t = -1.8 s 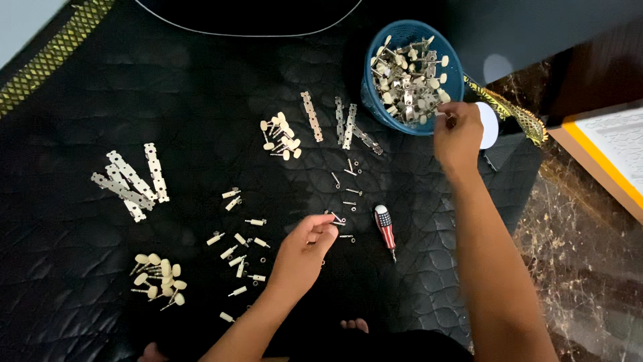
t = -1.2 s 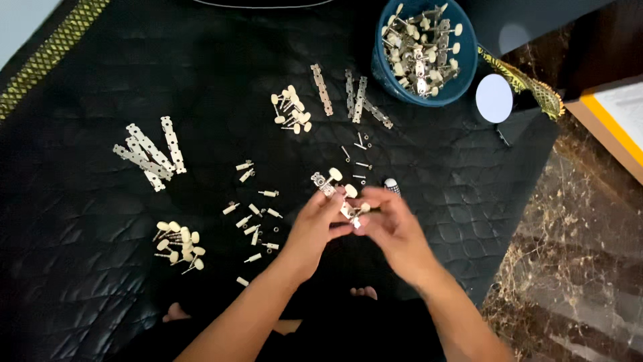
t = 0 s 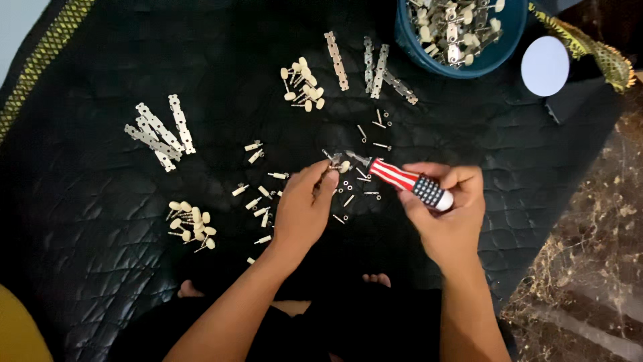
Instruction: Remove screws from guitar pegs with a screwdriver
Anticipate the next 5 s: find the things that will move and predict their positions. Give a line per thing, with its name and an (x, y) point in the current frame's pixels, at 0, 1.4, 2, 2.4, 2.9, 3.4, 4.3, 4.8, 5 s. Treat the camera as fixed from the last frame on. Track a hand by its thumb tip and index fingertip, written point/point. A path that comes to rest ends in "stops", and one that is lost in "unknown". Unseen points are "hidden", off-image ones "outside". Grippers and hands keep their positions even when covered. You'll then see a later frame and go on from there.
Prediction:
stars-and-stripes screwdriver: (404, 179) (375, 196) (383, 186) (382, 193) (381, 195) (400, 194) (408, 185) stops
metal guitar tuner plate with pegs: (335, 165) (333, 171) (331, 168) (329, 176) (324, 176) (329, 184) (337, 190) stops
metal string post: (328, 155) (323, 158) (323, 154) (319, 154) (313, 153) (318, 162) (325, 172) stops
left hand: (338, 177)/(332, 167) (329, 172)/(332, 168) (337, 176)/(328, 165) (324, 161)/(325, 157) (319, 166)/(331, 158) (320, 164)/(328, 155) (330, 175)/(337, 174) stops
right hand: (400, 195)/(449, 186) (375, 210)/(366, 191) (400, 193)/(398, 169) (384, 216)/(391, 180) (379, 221)/(391, 183) (410, 208)/(413, 178) (432, 198)/(436, 172) (438, 191)/(438, 169) (452, 195)/(435, 175)

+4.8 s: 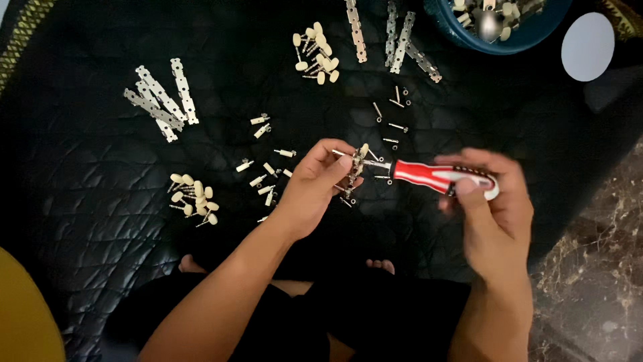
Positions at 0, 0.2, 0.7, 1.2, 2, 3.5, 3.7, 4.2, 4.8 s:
stars-and-stripes screwdriver: (434, 177) (431, 175) (427, 172) (436, 176) (425, 176) (448, 170) (469, 160) stops
right hand: (464, 182)/(466, 158) (482, 188)/(463, 164) (445, 195)/(465, 160) (500, 191)/(461, 167) (463, 177)/(455, 159) (457, 168)/(465, 160) (401, 146)/(402, 142) (368, 164)/(365, 163) (368, 167)/(365, 162)

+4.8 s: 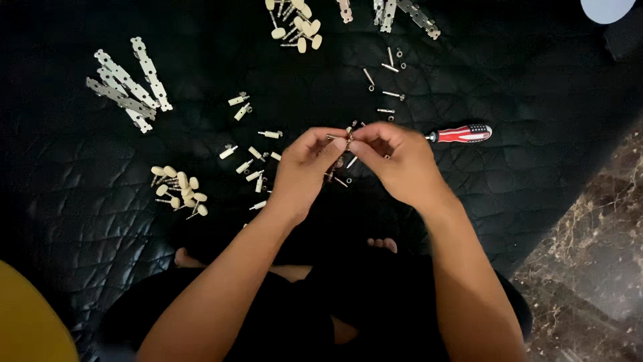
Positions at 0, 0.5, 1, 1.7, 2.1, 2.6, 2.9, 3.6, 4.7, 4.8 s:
stars-and-stripes screwdriver: (457, 134) (457, 134) (441, 141) (372, 173) (370, 174) (379, 169) (383, 171) (391, 160) (410, 153) (411, 154)
metal guitar tuner plate with pegs: (340, 157) (340, 160) (329, 164) (316, 153) (318, 154) (314, 146) (318, 147) (327, 161) (336, 162) (337, 161)
cream-knobbed tuning peg: (349, 132) (349, 136) (350, 148) (336, 133) (338, 134) (331, 124) (330, 126) (341, 143) (349, 143) (350, 143)
metal string post: (335, 137) (331, 140) hidden hidden hidden (301, 118) (304, 120) (316, 136) (326, 139) (327, 139)
left hand: (340, 143)/(344, 135) (342, 143)/(342, 146) (325, 130)/(336, 141) (306, 123)/(323, 120) (311, 121)/(328, 119) (310, 121)/(317, 114) (313, 120)/(319, 118) (323, 134)/(328, 142) (332, 140)/(339, 143) (332, 139)/(339, 142)
right hand: (354, 146)/(352, 140) (352, 151)/(350, 145) (446, 144)/(452, 136) (373, 184)/(374, 158) (370, 183)/(369, 159) (394, 171)/(380, 141) (382, 190)/(381, 154) (400, 180)/(405, 147) (419, 169)/(422, 131) (425, 155)/(425, 132)

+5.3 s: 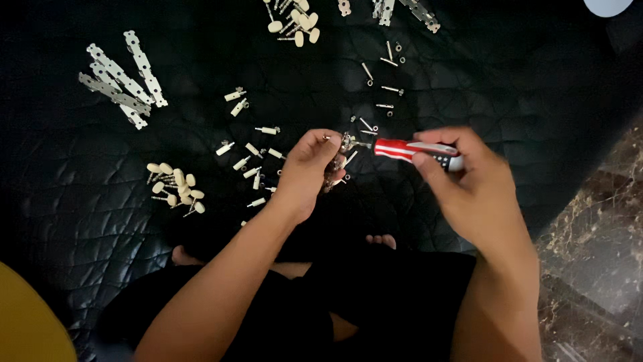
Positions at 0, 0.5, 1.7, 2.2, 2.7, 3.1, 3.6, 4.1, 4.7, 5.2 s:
stars-and-stripes screwdriver: (412, 152) (410, 144) (430, 150) (430, 150) (430, 150) (430, 150) (430, 150) (442, 140) (456, 126) (436, 153)
metal guitar tuner plate with pegs: (340, 159) (332, 160) (334, 166) (343, 172) (264, 111) (289, 117) (327, 131) (281, 115) (339, 136) (328, 112)
cream-knobbed tuning peg: (350, 141) (341, 144) hidden hidden (278, 87) (304, 92) (341, 116) (313, 36) (324, 32) (324, 32)
metal string post: (330, 138) (324, 139) (326, 137) (364, 147) hidden hidden hidden hidden hidden hidden
left hand: (336, 139)/(341, 141) (329, 142)/(336, 141) (327, 132)/(336, 145) (351, 151)/(358, 153) (270, 95)/(283, 104) (289, 106)/(302, 105) (328, 126)/(340, 130) (290, 119)/(293, 100) (340, 148)/(336, 129) (332, 130)/(328, 105)
right hand: (420, 158)/(420, 141) (414, 149)/(415, 134) (349, 169)/(353, 153) (359, 160)/(361, 148) (298, 94)/(297, 78) (327, 120)/(333, 115) (337, 124)/(339, 110) (315, 34)/(328, 4) (447, 149)/(463, 139) (405, 169)/(412, 145)

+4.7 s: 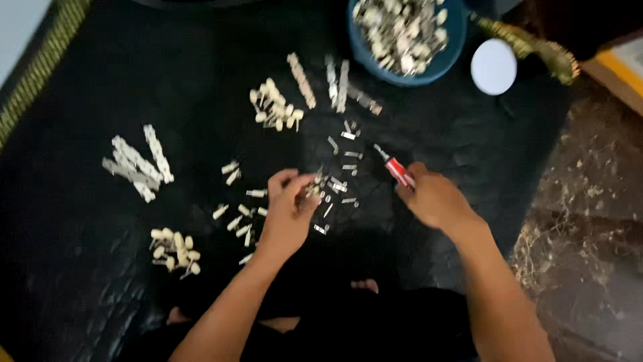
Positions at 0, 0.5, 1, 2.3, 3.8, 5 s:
stars-and-stripes screwdriver: (398, 171) (378, 186) (362, 198) (353, 206) (364, 191) (360, 185)
metal guitar tuner plate with pegs: (314, 187) (305, 169) (304, 166) (311, 173) (326, 191) (330, 189)
left hand: (316, 195)/(312, 182) (308, 181)/(304, 165) (301, 180)/(300, 161) (306, 187)/(307, 168) (327, 202)/(324, 188) (329, 202)/(330, 186)
right hand: (399, 190)/(411, 182) (363, 203)/(367, 186) (354, 214)/(356, 197) (346, 221)/(343, 199) (368, 208)/(368, 176) (355, 205)/(381, 178)

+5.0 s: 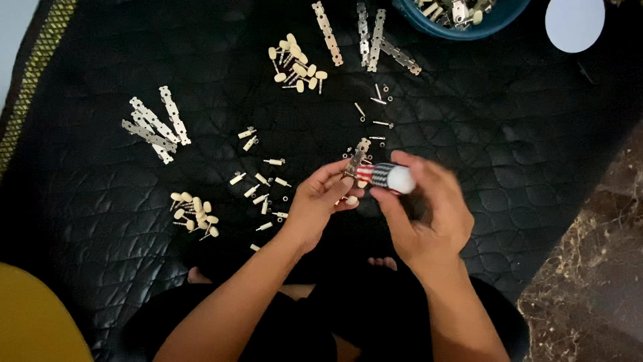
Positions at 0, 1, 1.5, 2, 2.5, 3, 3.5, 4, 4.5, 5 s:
stars-and-stripes screwdriver: (382, 176) (406, 164) (415, 158) (401, 167) (407, 161) (398, 183) (397, 178) (380, 186) (387, 198) (383, 186)
metal guitar tuner plate with pegs: (353, 167) hidden hidden hidden (345, 158) (341, 157) (339, 156) (327, 162) (319, 172) (326, 164)
left hand: (350, 181)/(353, 163) (355, 183)/(358, 184) (354, 188)/(357, 193) (370, 187)/(372, 194) (343, 175)/(340, 161) (339, 174)/(339, 149) (328, 166)/(328, 141) (318, 164)/(320, 150) (313, 175)/(309, 154) (320, 164)/(321, 153)
right hand: (376, 192)/(411, 164) (391, 181)/(401, 172) (416, 173)/(406, 164) (402, 180)/(398, 152) (416, 164)/(407, 147) (399, 205)/(403, 176) (393, 188)/(403, 161) (401, 175)/(382, 173) (409, 191)/(389, 183) (409, 183)/(388, 177)

